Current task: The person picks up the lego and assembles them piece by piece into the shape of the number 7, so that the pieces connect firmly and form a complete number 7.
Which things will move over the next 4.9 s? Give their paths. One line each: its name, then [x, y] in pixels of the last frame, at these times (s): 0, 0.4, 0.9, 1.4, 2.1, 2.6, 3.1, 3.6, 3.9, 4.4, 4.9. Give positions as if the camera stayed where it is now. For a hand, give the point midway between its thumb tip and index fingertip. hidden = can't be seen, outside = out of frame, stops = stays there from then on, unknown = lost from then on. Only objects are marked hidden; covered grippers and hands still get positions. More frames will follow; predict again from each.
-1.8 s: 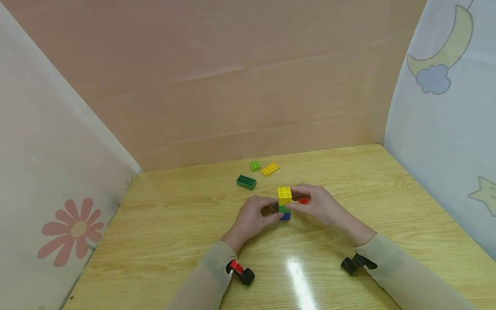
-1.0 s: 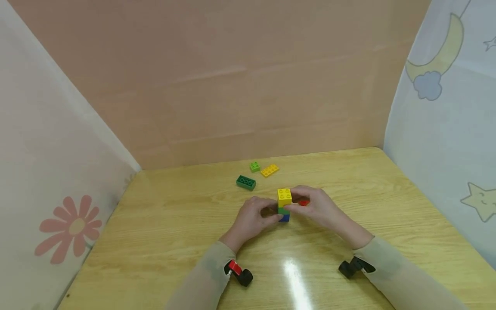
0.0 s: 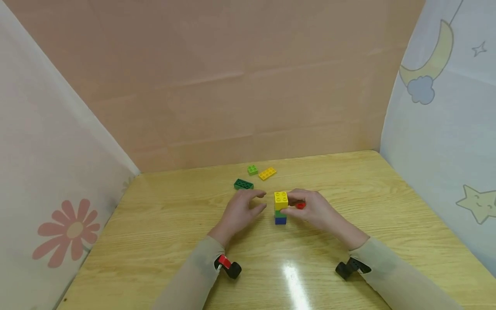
left hand: [270, 201] [269, 189] [268, 178] [268, 174] [270, 176] [268, 178] [268, 178] [265, 179] [263, 176] [258, 176] [257, 175]

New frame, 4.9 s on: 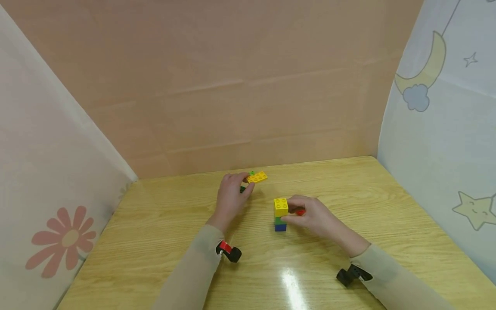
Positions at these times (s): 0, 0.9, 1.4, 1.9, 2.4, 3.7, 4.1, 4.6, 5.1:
flat yellow lego plate: [257, 177] [259, 183] [265, 189] [272, 193] [275, 197] stops
left hand: [256, 181] [255, 188] [262, 193] [268, 198] [272, 202] stops
right hand: [284, 217] [284, 216] [283, 216] [284, 215] [285, 213] [290, 198] stops

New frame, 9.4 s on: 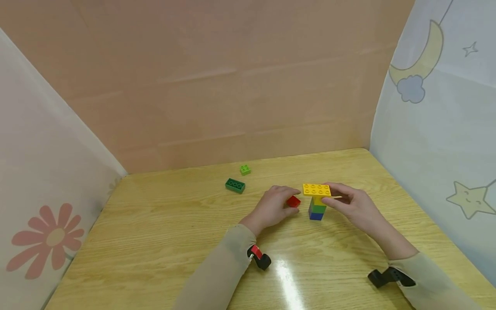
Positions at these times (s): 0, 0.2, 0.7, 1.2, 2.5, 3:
stack of blue, green and yellow bricks: [317, 208] [317, 208] [317, 207] [317, 208] [307, 208] [294, 204]
flat yellow lego plate: [316, 189] [316, 189] [316, 189] [316, 190] [305, 190] [291, 186]
small red lego brick: [294, 201] [294, 201] [295, 201] [295, 203] [277, 191] [263, 189]
left hand: [305, 203] [304, 203] [303, 202] [303, 203] [285, 192] [271, 190]
right hand: [329, 194] [329, 194] [329, 194] [329, 194] [316, 193] [302, 189]

